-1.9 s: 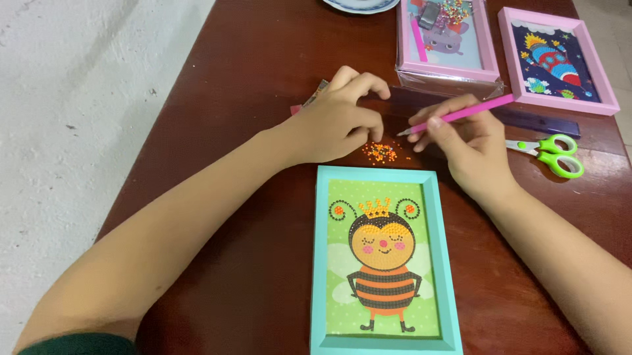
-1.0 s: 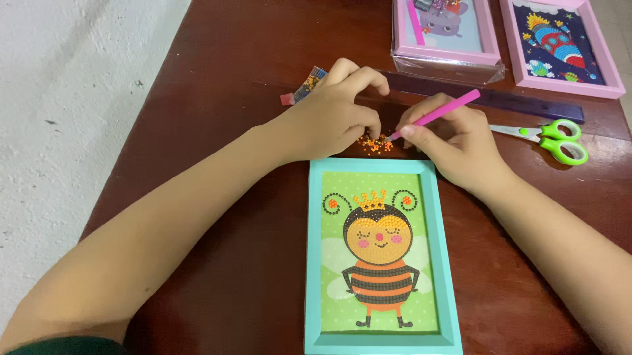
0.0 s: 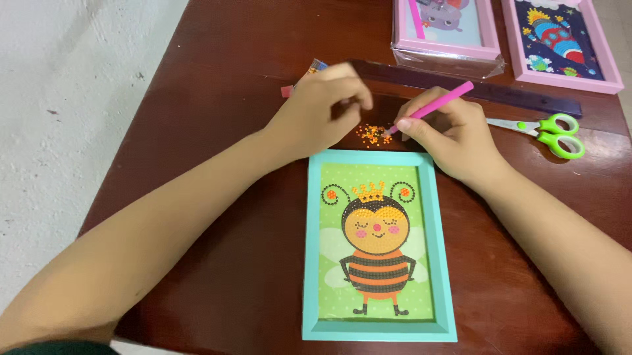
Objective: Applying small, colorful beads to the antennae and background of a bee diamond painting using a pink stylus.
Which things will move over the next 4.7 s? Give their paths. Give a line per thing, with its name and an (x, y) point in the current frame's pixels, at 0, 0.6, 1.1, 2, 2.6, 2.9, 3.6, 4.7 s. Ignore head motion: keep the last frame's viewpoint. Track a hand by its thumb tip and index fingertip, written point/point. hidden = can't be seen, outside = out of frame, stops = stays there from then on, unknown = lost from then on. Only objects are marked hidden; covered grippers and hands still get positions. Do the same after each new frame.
pink stylus pen: (429, 108) (452, 98) (396, 186) (391, 194) (389, 196) (389, 197) (391, 198) (428, 100)
left hand: (355, 106)/(366, 113) (350, 145)/(343, 155) (359, 147)/(347, 154) (360, 146)/(347, 154) (359, 145)/(344, 154) (359, 145)/(345, 156) (359, 145)/(344, 154) (355, 154)/(359, 155)
right hand: (400, 122)/(404, 121) (422, 104)/(428, 109) (361, 206)/(365, 202) (359, 214)/(365, 208) (357, 216)/(364, 210) (357, 216)/(363, 210) (359, 218)/(362, 210) (396, 108)/(400, 110)

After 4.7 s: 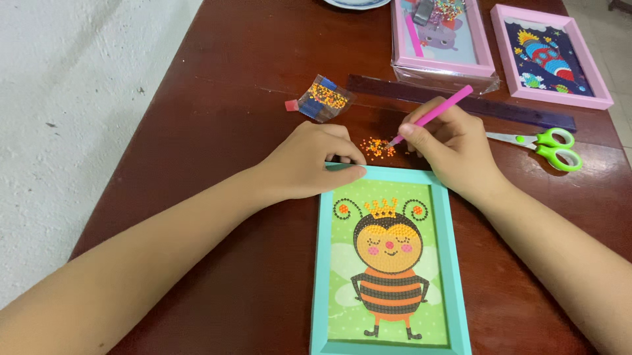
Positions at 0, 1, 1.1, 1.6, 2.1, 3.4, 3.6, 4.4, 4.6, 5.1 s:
pink stylus pen: (431, 115) (433, 117) (434, 117) (432, 119) (427, 124) (431, 121) (425, 126) (443, 106) (442, 106) (438, 112)
left hand: (360, 169)/(363, 169) (359, 170)/(365, 171) (359, 171)/(365, 172) (359, 169)/(364, 173) (359, 169)/(364, 172) (359, 169)/(364, 173) (359, 169)/(364, 173) (386, 192)/(382, 147) (385, 191)/(382, 146) (376, 163)/(384, 141)
right hand: (399, 123)/(403, 125) (400, 126)/(402, 132) (402, 124)/(404, 130) (396, 130)/(401, 133) (396, 136)/(400, 138) (399, 124)/(400, 123) (392, 133)/(395, 133) (417, 103)/(419, 113) (417, 104)/(419, 114) (405, 114)/(409, 116)

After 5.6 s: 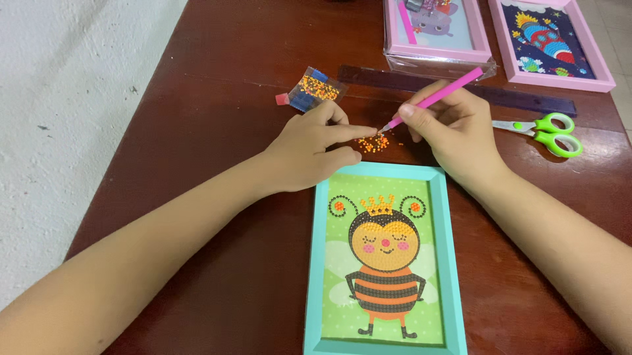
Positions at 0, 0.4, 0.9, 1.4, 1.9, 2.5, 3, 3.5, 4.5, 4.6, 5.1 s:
pink stylus pen: (431, 101) (432, 99) (442, 93) (445, 93) (447, 93) (452, 89) (452, 89) (450, 87) (450, 89) (452, 89) (428, 109)
left hand: (357, 153)/(372, 133) (345, 145)/(370, 132) (366, 131)/(375, 137) (361, 131)/(361, 132) (359, 136)/(364, 142) (365, 125)/(367, 130) (364, 123)/(372, 129) (366, 123)/(378, 131) (356, 113)/(374, 117) (354, 116)/(373, 124) (354, 118)/(363, 135)
right hand: (397, 102)/(400, 106) (401, 103)/(405, 107) (413, 90)/(415, 98) (417, 89)/(419, 97) (416, 91)/(420, 97) (424, 88)/(426, 95) (426, 87)/(430, 95) (428, 89)/(428, 91) (426, 93)/(424, 91) (428, 93)/(427, 91) (398, 121)/(406, 119)

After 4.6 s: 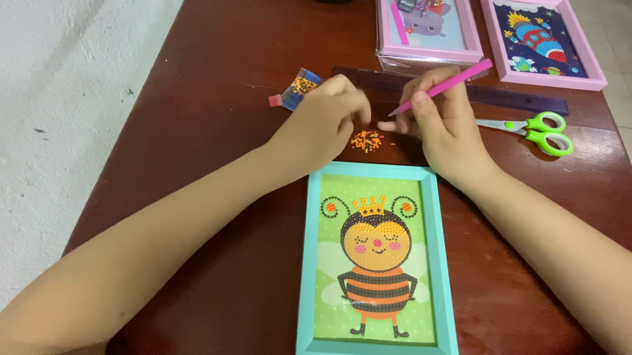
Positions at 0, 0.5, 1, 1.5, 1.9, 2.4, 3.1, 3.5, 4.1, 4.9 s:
pink stylus pen: (439, 89) (418, 109) (406, 117) (422, 103) (422, 135) (385, 201) (380, 210) (379, 210) (378, 212) (456, 113)
left hand: (345, 116)/(364, 125) (346, 118)/(354, 135) (354, 149)/(329, 155) (346, 166)/(324, 158) (346, 165)/(323, 158) (349, 166)/(320, 150) (346, 162)/(320, 149) (347, 162)/(322, 150) (346, 160)/(320, 149) (384, 129)/(378, 127)
right hand: (416, 93)/(415, 91) (389, 121)/(396, 119) (378, 130)/(386, 127) (397, 115)/(402, 115) (399, 152)/(398, 152) (360, 218)/(363, 215) (358, 225)/(361, 222) (357, 226)/(359, 223) (357, 229)/(357, 224) (434, 105)/(447, 112)

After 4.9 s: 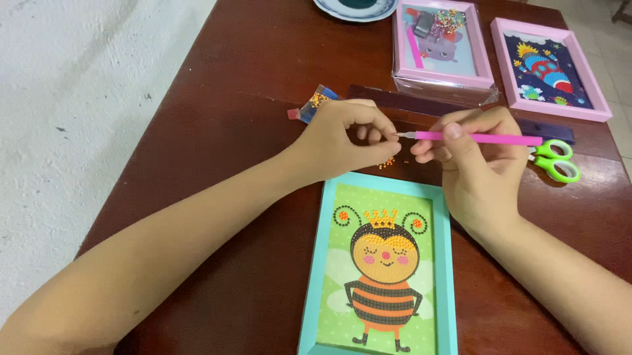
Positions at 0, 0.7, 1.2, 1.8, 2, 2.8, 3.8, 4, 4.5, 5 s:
pink stylus pen: (469, 138) (465, 140) (459, 126) (459, 128) (463, 131) (476, 132) (444, 117) (433, 123) (420, 131) (422, 130)
left hand: (398, 149)/(393, 147) (394, 134)/(393, 136) (394, 133)/(395, 137) (394, 131)/(395, 136) (392, 134)/(389, 140) (371, 117)/(373, 133) (359, 137)/(358, 150) (359, 141)/(360, 158) (360, 144)/(348, 160) (361, 145)/(345, 157)
right hand: (448, 129)/(460, 136) (447, 133)/(460, 134) (460, 115)/(460, 126) (457, 116)/(456, 126) (453, 122)/(457, 132) (468, 119)/(469, 127) (431, 122)/(436, 115) (421, 129)/(423, 126) (408, 139)/(409, 133) (407, 137)/(410, 132)

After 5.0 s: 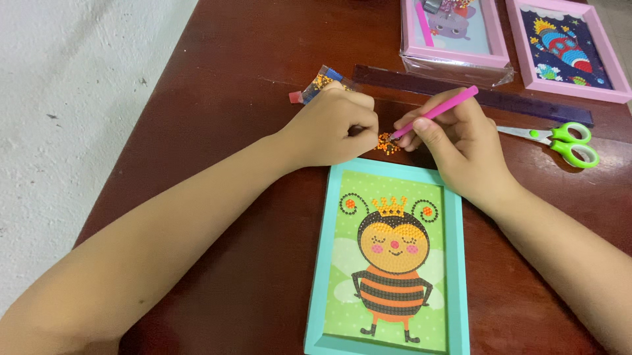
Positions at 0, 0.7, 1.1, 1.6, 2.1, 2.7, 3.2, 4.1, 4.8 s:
pink stylus pen: (434, 113) (457, 110) (430, 186) (437, 175) (500, 163) (494, 222) (495, 227) (488, 222) (519, 181)
left hand: (368, 130)/(351, 143) (363, 165)/(340, 155) (382, 171)/(344, 155) (381, 166)/(343, 151) (376, 165)/(340, 152) (375, 167)/(339, 155) (374, 167)/(340, 154) (375, 166)/(341, 152) (394, 164)/(379, 160)
right hand: (418, 120)/(421, 116) (441, 113)/(454, 101) (398, 200)/(422, 182) (404, 186)/(433, 171) (474, 162)/(498, 163) (464, 223)/(494, 218) (464, 227)/(491, 218) (458, 224)/(475, 214) (501, 175)/(529, 175)

